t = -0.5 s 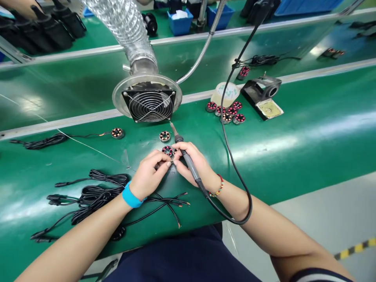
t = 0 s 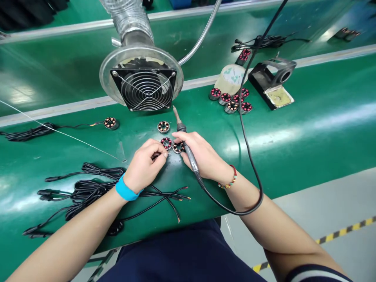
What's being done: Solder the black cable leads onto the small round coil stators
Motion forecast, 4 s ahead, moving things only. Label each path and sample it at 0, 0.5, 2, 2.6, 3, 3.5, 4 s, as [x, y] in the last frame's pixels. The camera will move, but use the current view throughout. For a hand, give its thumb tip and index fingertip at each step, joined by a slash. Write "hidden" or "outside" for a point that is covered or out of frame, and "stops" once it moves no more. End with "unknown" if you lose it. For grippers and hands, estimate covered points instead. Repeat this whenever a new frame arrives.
black and grey soldering iron: [189, 154] [224, 158] [220, 192] [220, 194] [221, 194] [217, 181] [185, 157]
right hand: [184, 151]/[170, 137] [194, 146]/[187, 129] [195, 178]/[194, 174] [192, 179]/[191, 176] [193, 178]/[192, 173] [195, 172]/[194, 156] [175, 152]/[167, 141]

